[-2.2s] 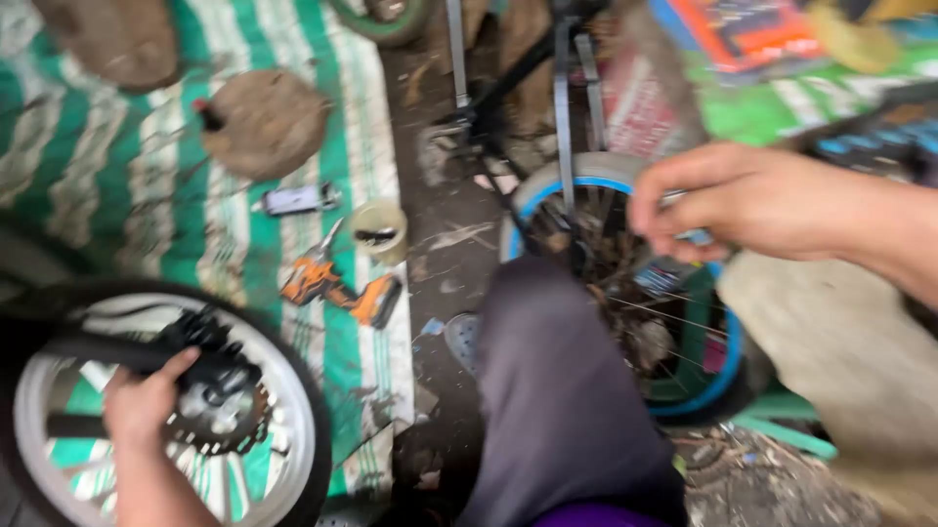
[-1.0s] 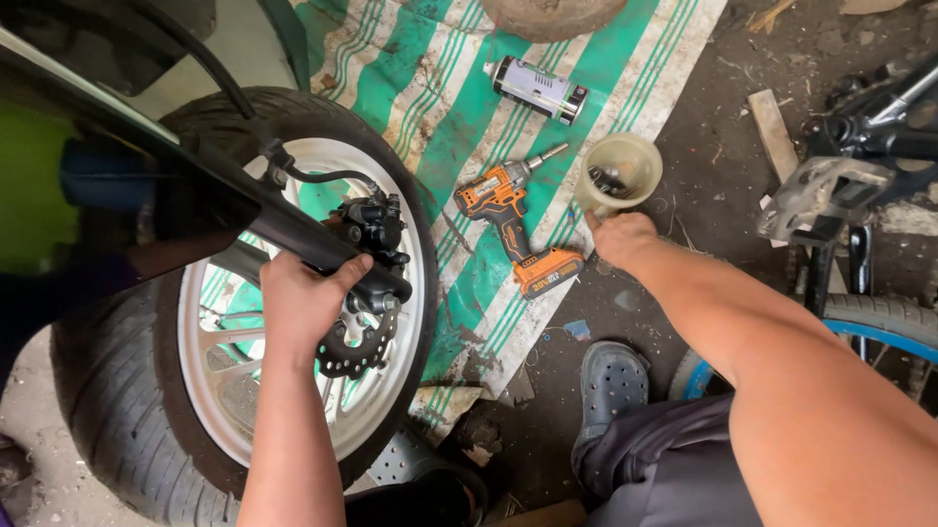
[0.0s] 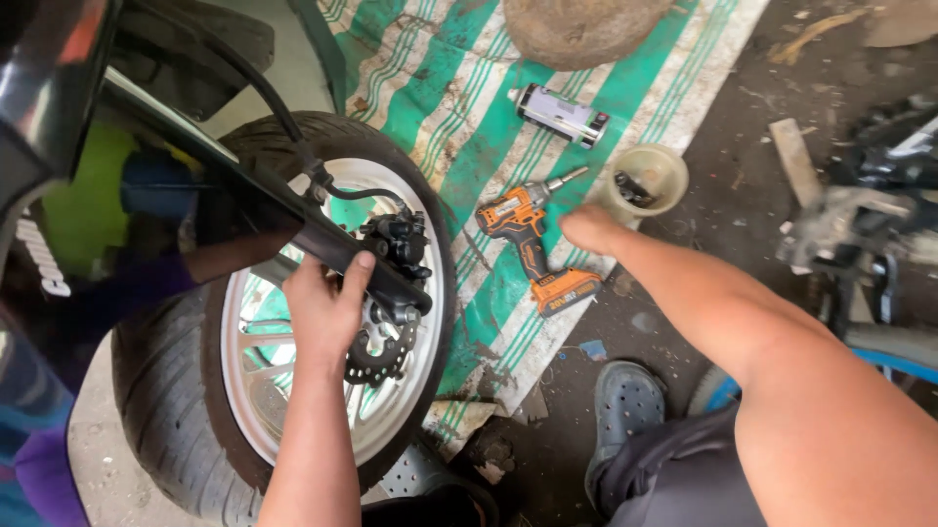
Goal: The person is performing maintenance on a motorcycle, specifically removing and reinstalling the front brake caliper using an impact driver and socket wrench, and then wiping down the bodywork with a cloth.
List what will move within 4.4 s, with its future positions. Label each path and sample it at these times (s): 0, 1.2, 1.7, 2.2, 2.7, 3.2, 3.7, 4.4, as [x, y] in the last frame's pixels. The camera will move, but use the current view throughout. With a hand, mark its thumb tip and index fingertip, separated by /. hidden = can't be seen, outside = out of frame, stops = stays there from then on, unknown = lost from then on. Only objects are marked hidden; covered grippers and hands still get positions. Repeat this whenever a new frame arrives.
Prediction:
silver caliper bolt: hidden [488, 249] [461, 311] [479, 180] hidden hidden hidden hidden
left hand: [362, 262]/[348, 253] [475, 263]/[495, 223] [472, 265]/[480, 242] [388, 251]/[398, 267] [364, 266]/[343, 269] [383, 285]/[341, 240] [365, 284]/[335, 249] [368, 284]/[334, 243]
right hand: [556, 232]/[559, 240] [551, 225]/[543, 212] [471, 309]/[455, 276] [486, 173]/[467, 172] [412, 254]/[410, 238] [397, 268]/[386, 253] [393, 265]/[381, 252] [393, 251]/[381, 247]

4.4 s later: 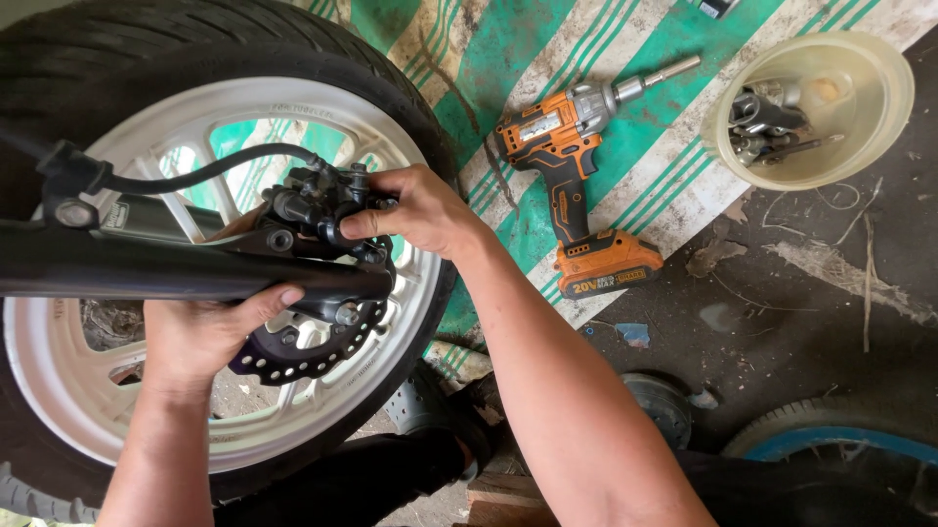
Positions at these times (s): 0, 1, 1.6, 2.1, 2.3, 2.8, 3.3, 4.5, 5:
black brake caliper: [325, 205] [312, 196] [301, 185] [303, 187] [308, 187] [304, 190] [307, 195] [310, 197] [267, 246]
left hand: [295, 288]/[258, 216] [314, 310]/[278, 236] [301, 303]/[268, 225] [301, 295]/[271, 221] [310, 302]/[265, 226] [307, 302]/[268, 228] [313, 306]/[271, 230] [312, 298]/[279, 226] [322, 288]/[287, 235]
right hand: [344, 229]/[340, 209] [356, 233]/[325, 205] [344, 220]/[315, 203] [343, 229]/[312, 203] [343, 233]/[315, 203] [346, 237]/[317, 206] [351, 243]/[321, 207] [355, 240]/[325, 200] [379, 185]/[373, 181]

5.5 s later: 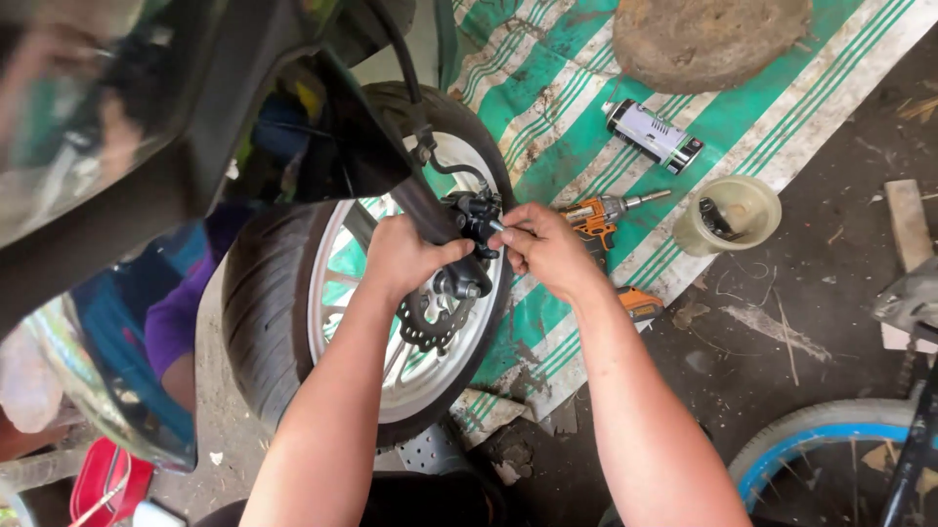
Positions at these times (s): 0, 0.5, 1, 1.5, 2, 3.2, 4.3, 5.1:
silver caliper bolt: [497, 227] [467, 228] [469, 224] [467, 222] [470, 220] [465, 222] stops
left hand: [474, 248]/[442, 247] [474, 246]/[449, 243] [476, 247]/[453, 242] [474, 246]/[453, 241] [472, 247]/[451, 242] [469, 250]/[450, 246] [457, 251]/[429, 246] [497, 339]/[498, 294]
right hand: [507, 235]/[502, 222] [478, 223]/[470, 214] [481, 220]/[478, 212] [477, 213]/[478, 234] [475, 213]/[473, 231] [471, 211]/[472, 235] [511, 260]/[505, 250] [501, 332]/[501, 319]

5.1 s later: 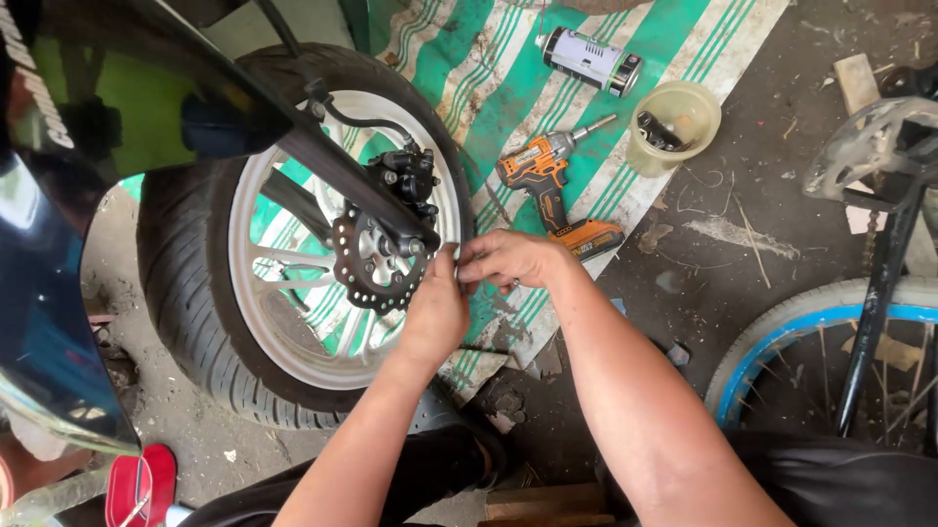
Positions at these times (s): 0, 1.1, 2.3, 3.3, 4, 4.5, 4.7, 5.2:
black brake caliper: [406, 174] [429, 187] [432, 182] stops
silver caliper bolt: [456, 255] [437, 224] [434, 220] [431, 217] [434, 219] stops
left hand: [459, 291]/[452, 247] [412, 194]/[421, 171] [421, 200]/[418, 172] stops
right hand: [456, 281]/[457, 269] [440, 229]/[444, 214] [435, 221]/[438, 218] [438, 220]/[440, 215] [438, 223]/[440, 218] [444, 218]/[452, 229] [442, 218]/[450, 224] [448, 218]/[453, 233]

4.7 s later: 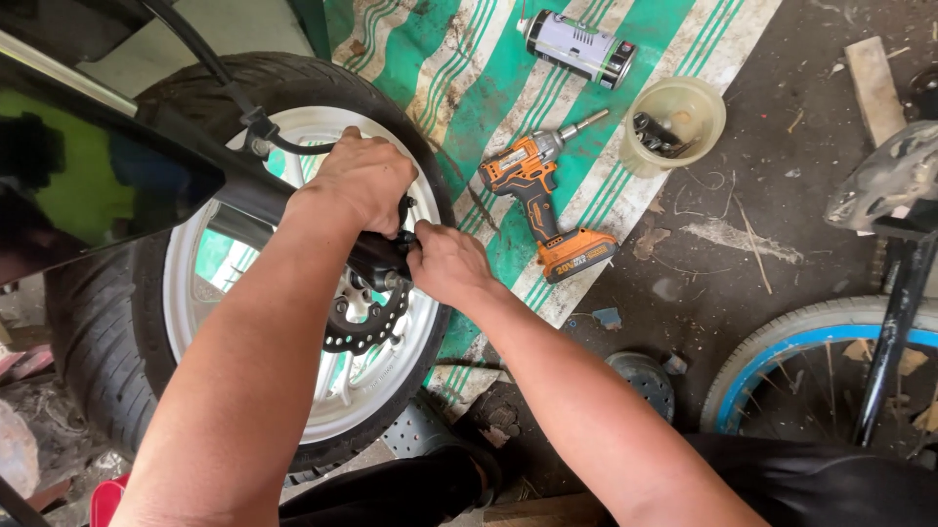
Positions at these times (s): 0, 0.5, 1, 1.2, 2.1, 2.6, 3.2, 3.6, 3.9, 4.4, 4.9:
black brake caliper: [403, 209] [403, 214] [394, 227] [389, 227] [368, 224] stops
black socket extension bar: hidden hidden hidden hidden [736, 40] [489, 185] [428, 283] [381, 469] [209, 482] [351, 381] [433, 313]
left hand: [391, 222]/[388, 200] [391, 226]/[389, 201] [389, 223]/[388, 193] [402, 209]/[399, 192] [451, 173]/[461, 152] [426, 172]/[441, 200] [408, 211]/[436, 209] [377, 429]/[419, 382] [79, 432]/[168, 381] [272, 291]/[303, 312] [349, 226]/[385, 240]
right hand: [414, 245]/[423, 250] [420, 245]/[427, 260] [425, 240]/[428, 250] [574, 142]/[573, 130] [786, 20]/[790, 11] [599, 217]/[594, 158] unknown

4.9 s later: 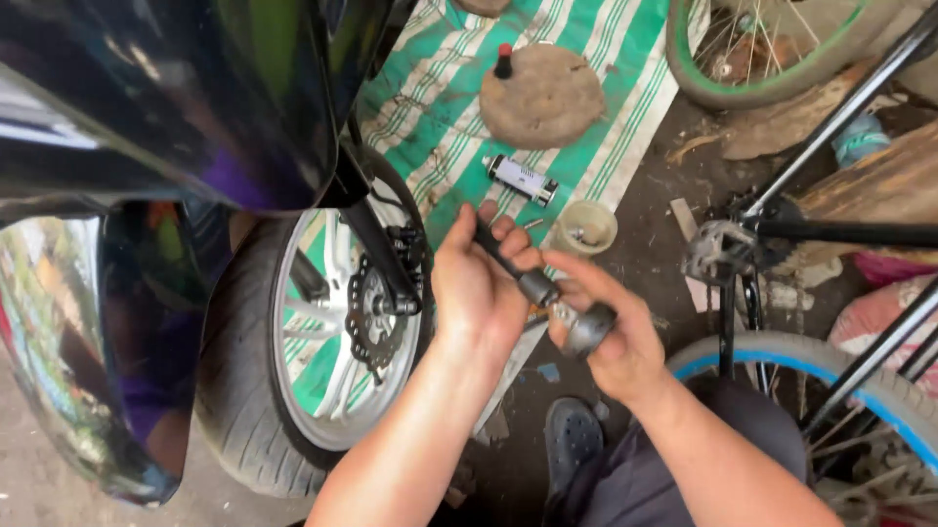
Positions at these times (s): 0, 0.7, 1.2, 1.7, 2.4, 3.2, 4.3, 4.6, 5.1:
black socket extension bar: [510, 261] [535, 258] [789, 161] [700, 150] [632, 145] [712, 177] [644, 216] [580, 229] [551, 239]
black ratchet wrench: [586, 331] [596, 306] [765, 254] [692, 220] [638, 202] [701, 258] [651, 311] [599, 318] [580, 307]
silver bit socket with blue band: [532, 224] [532, 224] [532, 224] [532, 224] [544, 230] [545, 228] [633, 287] [593, 284] [518, 278]
left hand: [468, 207]/[491, 214] [503, 213]/[520, 234] [526, 252]/[517, 248] [519, 250]/[513, 233] [528, 252]/[519, 244] [539, 233]/[550, 237] [603, 295]/[604, 285] [581, 295]/[579, 293] [507, 274]/[505, 263]
right hand: [623, 362]/[545, 259] [622, 321]/[564, 240] [849, 199]/[803, 163] [754, 173]/[710, 149] [671, 162]/[639, 150] [741, 226]/[712, 194] [715, 281]/[627, 226] [644, 288]/[569, 237] [546, 303]/[542, 265]

